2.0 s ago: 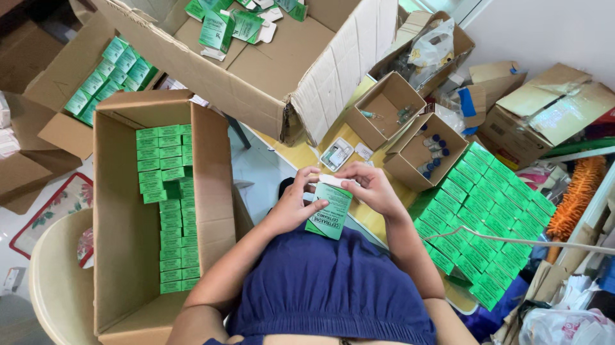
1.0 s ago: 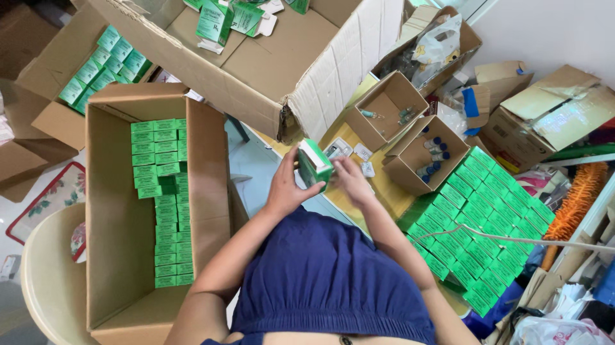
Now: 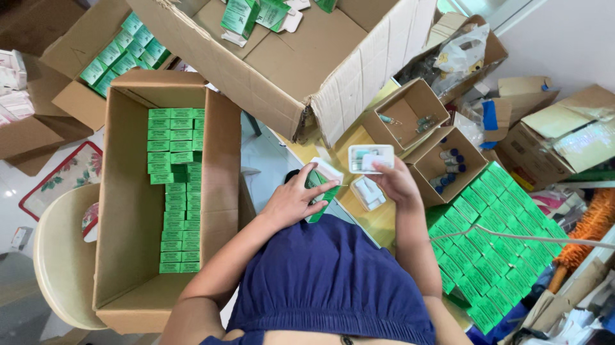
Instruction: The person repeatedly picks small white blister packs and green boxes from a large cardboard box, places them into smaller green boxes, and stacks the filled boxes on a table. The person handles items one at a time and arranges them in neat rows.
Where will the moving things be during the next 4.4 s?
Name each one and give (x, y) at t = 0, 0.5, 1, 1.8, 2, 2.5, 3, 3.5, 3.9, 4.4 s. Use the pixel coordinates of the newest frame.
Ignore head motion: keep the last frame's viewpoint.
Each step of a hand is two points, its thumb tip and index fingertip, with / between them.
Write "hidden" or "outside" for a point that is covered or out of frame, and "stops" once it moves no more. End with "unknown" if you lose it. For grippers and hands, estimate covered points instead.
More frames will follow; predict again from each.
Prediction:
green medicine carton: (321, 192) (337, 197) (343, 209) (347, 214) (346, 217) (343, 218) (397, 205) (469, 324) (455, 303) (454, 296)
filled white plastic tray: (371, 159) (369, 185) (372, 203) hidden hidden hidden hidden hidden hidden hidden
left hand: (325, 203)/(337, 182) (336, 220)/(358, 209) (339, 232)/(360, 225) (340, 241)/(336, 189) (340, 241)/(339, 196) (343, 240)/(338, 193) (379, 232)/(378, 182) (387, 263)/(389, 249) (380, 278)/(390, 271) (389, 279)/(404, 272)
right hand: (375, 163)/(370, 151) (370, 188)/(386, 163) (371, 201)/(381, 174) (376, 208)/(369, 188) (355, 216)/(360, 193) (350, 210)/(354, 203) (408, 214)/(426, 198) (476, 340)/(489, 323) (452, 316)/(466, 306) (447, 302)/(462, 300)

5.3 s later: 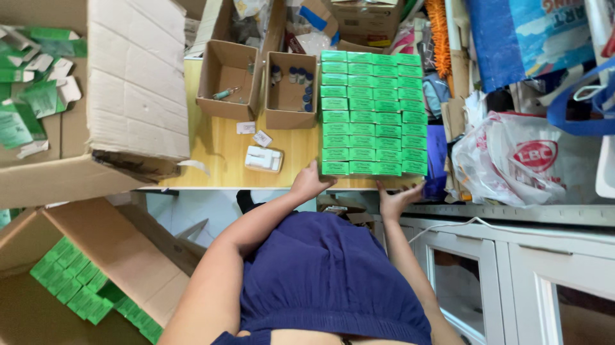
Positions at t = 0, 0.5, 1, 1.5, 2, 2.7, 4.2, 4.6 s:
stack of white plastic trays: (263, 159) (263, 159) (244, 155) (243, 158) (244, 173) (237, 173) (248, 156) (248, 156)
left hand: (335, 181)/(318, 164) (242, 172)/(237, 174) (224, 163)/(227, 162) (215, 166)/(215, 164) (222, 174)/(231, 175) (216, 177)/(224, 180) (196, 187)/(191, 189) (190, 193)/(181, 181)
right hand: (377, 178)/(430, 176) (281, 183)/(275, 160) (236, 159)/(237, 137) (220, 166)/(227, 142) (224, 187)/(225, 159) (221, 191)/(209, 170) (233, 109)/(234, 110) (226, 88)/(221, 87)

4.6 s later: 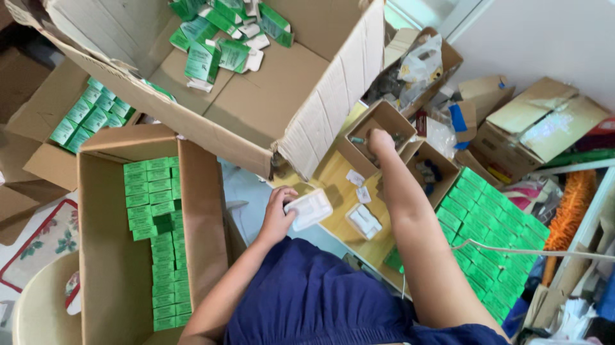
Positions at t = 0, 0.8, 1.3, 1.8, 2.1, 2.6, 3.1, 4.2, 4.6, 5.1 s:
white plastic tray: (308, 209) (346, 190) (344, 198) (314, 191) (314, 193) (321, 184) (328, 190) (373, 196) (370, 199) (364, 209)
glass ampoule with teal label: (358, 141) (369, 187) (348, 211) (315, 200) (316, 200) (322, 191) (326, 198) (369, 207) (366, 212) (356, 218)
small folded paper leaflet: (363, 195) hidden hidden (361, 193) hidden hidden hidden (415, 188) (373, 197) (364, 209)
blue-capped glass vial: hidden hidden hidden hidden hidden hidden hidden (370, 193) (373, 179) (376, 162)
left hand: (293, 210)/(294, 196) (334, 190)/(339, 184) (343, 198)/(340, 192) (317, 203)/(306, 184) (317, 202)/(307, 186) (310, 183)/(316, 180) (310, 184)/(321, 181) (361, 190)/(371, 183) (358, 183)/(370, 184) (362, 201)/(352, 178)
right hand: (370, 139)/(366, 134) (384, 183)/(382, 179) (362, 206)/(363, 202) (358, 195)/(367, 196) (362, 191)/(364, 189) (424, 152)/(415, 155) (419, 155)/(423, 150) (426, 181)/(414, 173) (372, 204)/(371, 187) (368, 209)/(370, 198)

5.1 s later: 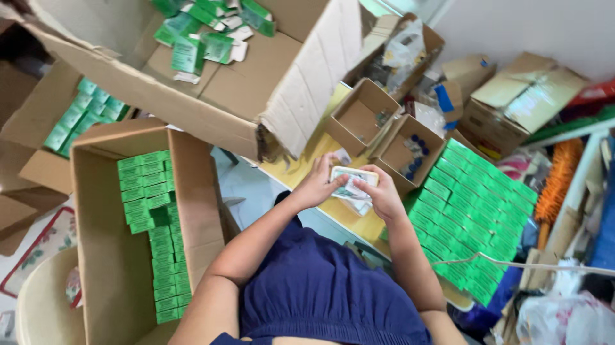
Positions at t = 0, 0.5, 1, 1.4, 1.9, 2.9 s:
white plastic tray: (353, 182) (363, 130) (358, 125) (370, 125) (382, 189) (387, 188)
glass ampoule with teal label: (346, 191) (355, 134) (352, 127) (362, 128) (375, 197) (379, 197)
small folded paper leaflet: (356, 186) (366, 137) (361, 130) (374, 132) (389, 191) (392, 189)
blue-capped glass vial: (359, 136) (360, 120) (358, 116) (369, 118) (376, 181) (383, 180)
green medicine carton: (187, 56) (187, 56) (195, 60) outside (380, 150) (382, 144)
left hand: (350, 174)/(338, 154) (190, 4)/(175, 4) (203, 74)/(183, 51) outside (356, 168)/(394, 111) (357, 140)/(363, 106)
right hand: (357, 181)/(358, 172) (370, 128)/(372, 123) (366, 121)/(368, 120) (378, 122)/(379, 117) (390, 187)/(400, 145) (393, 184)/(405, 148)

